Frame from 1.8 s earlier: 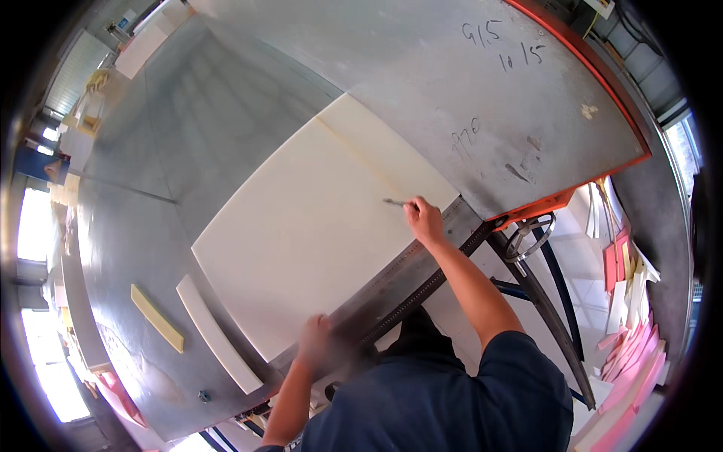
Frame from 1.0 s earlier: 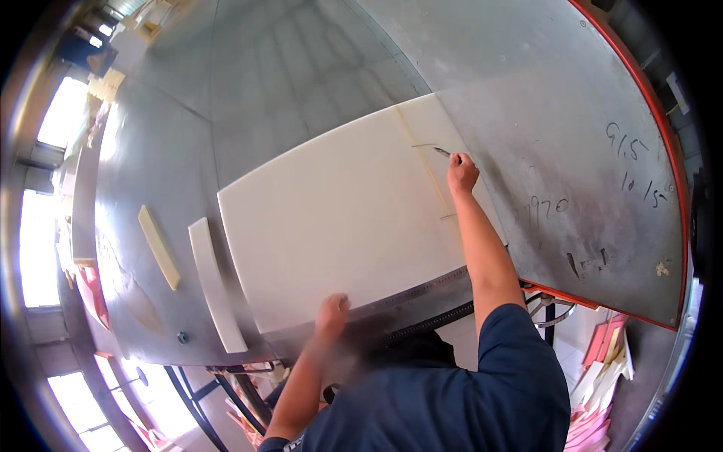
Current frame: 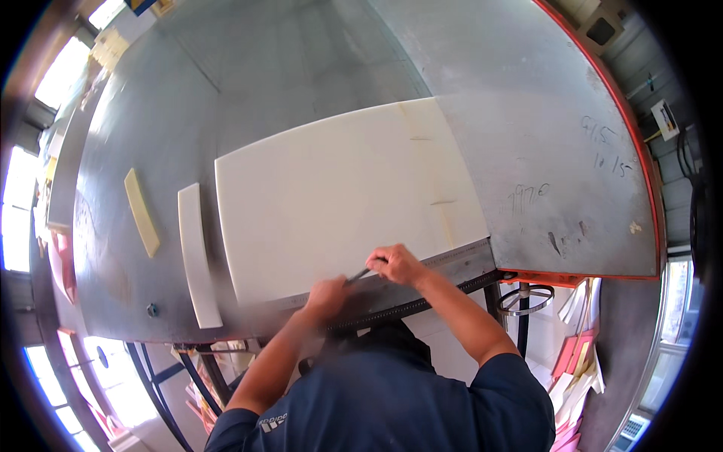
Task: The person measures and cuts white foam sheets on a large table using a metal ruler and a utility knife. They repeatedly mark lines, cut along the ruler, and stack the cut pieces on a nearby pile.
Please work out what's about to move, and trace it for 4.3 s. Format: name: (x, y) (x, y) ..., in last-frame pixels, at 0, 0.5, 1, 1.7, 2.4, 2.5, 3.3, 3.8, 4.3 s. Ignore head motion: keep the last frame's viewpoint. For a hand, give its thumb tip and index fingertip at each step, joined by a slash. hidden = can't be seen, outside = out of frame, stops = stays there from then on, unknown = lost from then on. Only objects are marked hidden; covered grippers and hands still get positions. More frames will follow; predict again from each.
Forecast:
black marker pen: (361, 273) (288, 262) (234, 288) (235, 338) (246, 417) outside outside outside outside
large white foam sheet: (330, 201) (330, 201) (326, 203) (323, 204) (235, 268) (203, 325) outside outside outside
white foam strip with pen marks: (447, 169) (447, 169) (497, 128) (418, 175) (277, 162) (222, 233) outside outside outside
left hand: (354, 287)/(344, 288) (277, 282)/(279, 283) (238, 286)/(235, 291) (227, 277)/(227, 281) (260, 423)/(259, 426) outside outside outside outside
right hand: (370, 265)/(371, 268) (451, 230)/(460, 236) (520, 192)/(508, 177) (441, 232)/(463, 231) (330, 239)/(322, 221) (292, 286)/(281, 267) outside outside outside

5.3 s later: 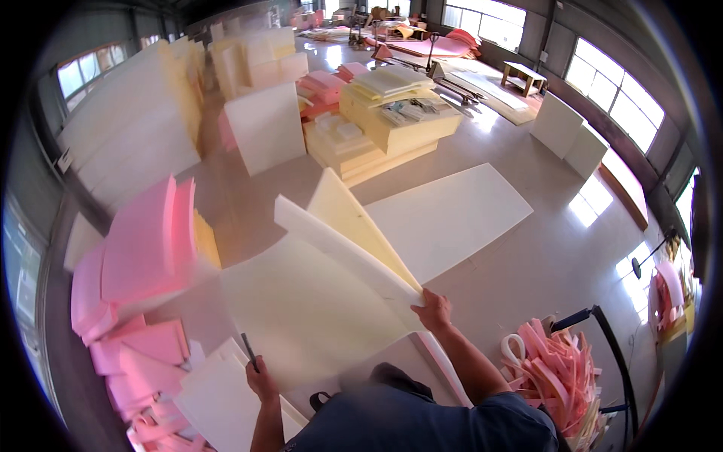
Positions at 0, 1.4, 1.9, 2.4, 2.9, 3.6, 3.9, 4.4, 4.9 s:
black marker pen: (250, 351) (291, 104) (337, 77) (350, 107) (343, 105) (331, 102) (329, 110) (296, 119) (327, 166)
large white foam sheet: (314, 305) (336, 92) (368, 71) (376, 89) (376, 89) (376, 89) (376, 89) hidden hidden
white foam strip with pen marks: (345, 251) (379, 66) (397, 46) (395, 57) (395, 57) (409, 74) (406, 75) hidden hidden
left hand: (259, 359)/(260, 361) (295, 106)/(296, 109) (343, 79)/(343, 82) (352, 107)/(351, 112) (323, 131)/(323, 136) (331, 101)/(332, 106) (330, 109)/(330, 113) (299, 118)/(298, 122) (262, 180)/(264, 186)
right hand: (413, 308)/(421, 300) (394, 88)/(400, 86) (418, 57)/(422, 55) (403, 94)/(408, 89) (378, 99)/(380, 101) (424, 89)/(426, 92) (413, 92)/(416, 91) (286, 117)/(283, 125) (251, 180)/(249, 189)

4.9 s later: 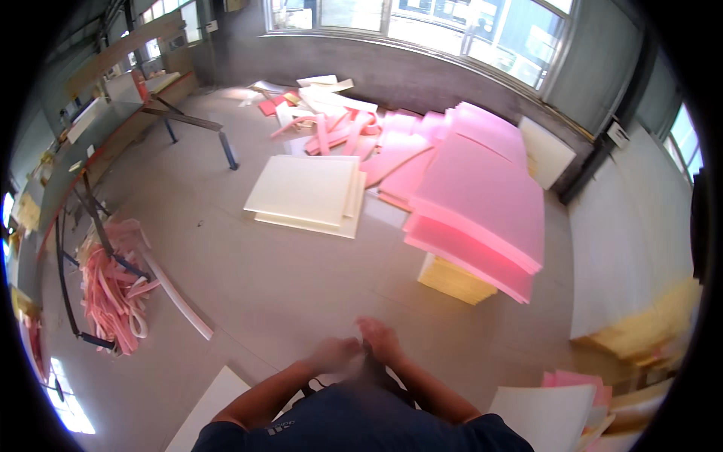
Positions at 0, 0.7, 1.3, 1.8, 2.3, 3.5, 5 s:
black marker pen: (318, 437) (236, 377) (183, 208) (159, 239) (143, 204) (124, 152) (113, 135)
left hand: (360, 351)/(357, 348) (236, 379)/(239, 386) (184, 212)/(185, 216) (158, 238)/(158, 242) (143, 206)/(144, 210) (122, 155)/(120, 159) (112, 136)/(113, 136)
right hand: (361, 330)/(360, 323) (282, 249)/(289, 250) (293, 270)/(294, 272) (247, 185)/(251, 188) (208, 171)/(209, 171) (158, 147)/(161, 149) (122, 140)/(124, 140)

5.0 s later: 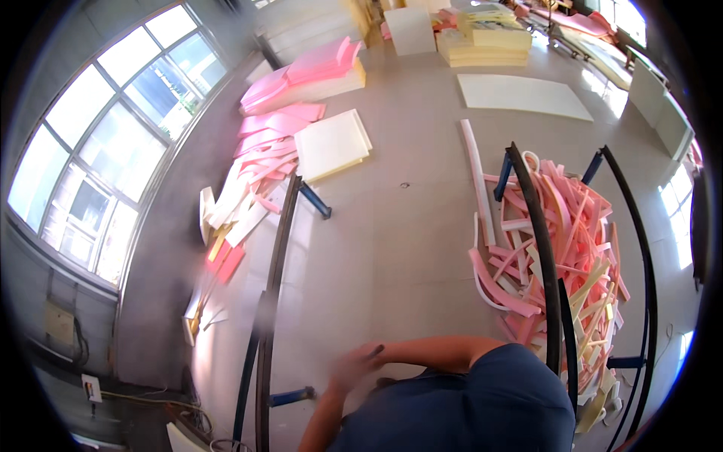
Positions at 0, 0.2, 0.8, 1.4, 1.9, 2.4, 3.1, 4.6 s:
black marker pen: (372, 354) (411, 342) (483, 330) (401, 355) (355, 416) (366, 418) (418, 415) hidden
left hand: (378, 360)/(374, 352) (415, 349)/(413, 339) (481, 338)/(486, 326) (403, 369)/(397, 366) (358, 417)/(356, 424) (372, 416)/(372, 424) (422, 411)/(423, 420) (338, 428)/(342, 429)
right hand: (362, 371)/(360, 368) (391, 362)/(387, 359) (435, 351)/(434, 347) (425, 364)/(422, 355) (383, 382)/(379, 372) (445, 329)/(448, 329) (494, 346)/(499, 349) (352, 318)/(358, 316)

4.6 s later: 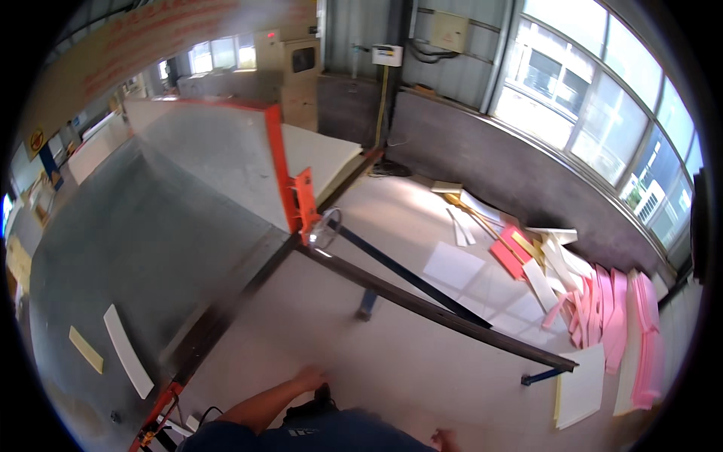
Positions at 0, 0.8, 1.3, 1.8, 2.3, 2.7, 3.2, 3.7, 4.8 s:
black marker pen: hidden (240, 330) (242, 374) (151, 376) (148, 385) (107, 405) hidden (123, 271) (239, 231)
plain white foam strip: (127, 353) (127, 353) (127, 353) (127, 353) (124, 347) (87, 375) (63, 383) (114, 217) (249, 214)
large white foam sheet: (319, 156) (319, 156) (331, 154) (187, 60) (46, 173) (106, 179) (180, 275) (182, 287) (184, 292)
left hand: (331, 377)/(327, 375) (244, 331)/(242, 341) (242, 368)/(249, 377) (161, 376)/(157, 383) (161, 383)/(149, 392) (114, 400)/(114, 407) unknown
right hand: (434, 412)/(434, 418) (341, 187)/(338, 192) (320, 127)/(320, 130) (216, 11)/(218, 7) (60, 103)/(66, 84) (130, 108)/(136, 91) (263, 234)/(265, 226) (230, 250)/(234, 233) (280, 246)/(280, 251)

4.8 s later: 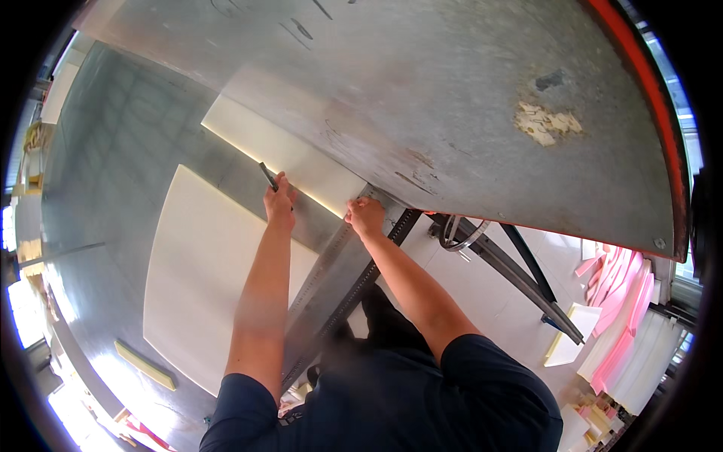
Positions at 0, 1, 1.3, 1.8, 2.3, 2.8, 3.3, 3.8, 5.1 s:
black marker pen: (269, 177) (227, 312) (231, 397) (220, 386) (220, 382) (218, 383) (217, 378) (223, 371) (197, 349)
plain white foam strip: (285, 155) (271, 159) stops
large white foam sheet: (209, 277) (209, 277) (224, 277) (226, 264) (230, 256) (236, 256) (224, 263) (220, 267) (231, 260)
left hand: (283, 177)/(284, 174) (229, 318)/(229, 311) (233, 394)/(236, 395) (225, 380)/(226, 377) (225, 377)/(225, 373) (223, 376)/(224, 372) (226, 378)/(226, 376) (228, 372)/(233, 372) (198, 345)/(193, 342)
right hand: (351, 202)/(350, 210) (314, 259)/(323, 271) (311, 269)/(316, 278) (328, 240)/(329, 246) (333, 233)/(334, 239) (331, 234)/(333, 242) (333, 231)/(340, 227) (269, 324)/(255, 306) (270, 333)/(263, 315)

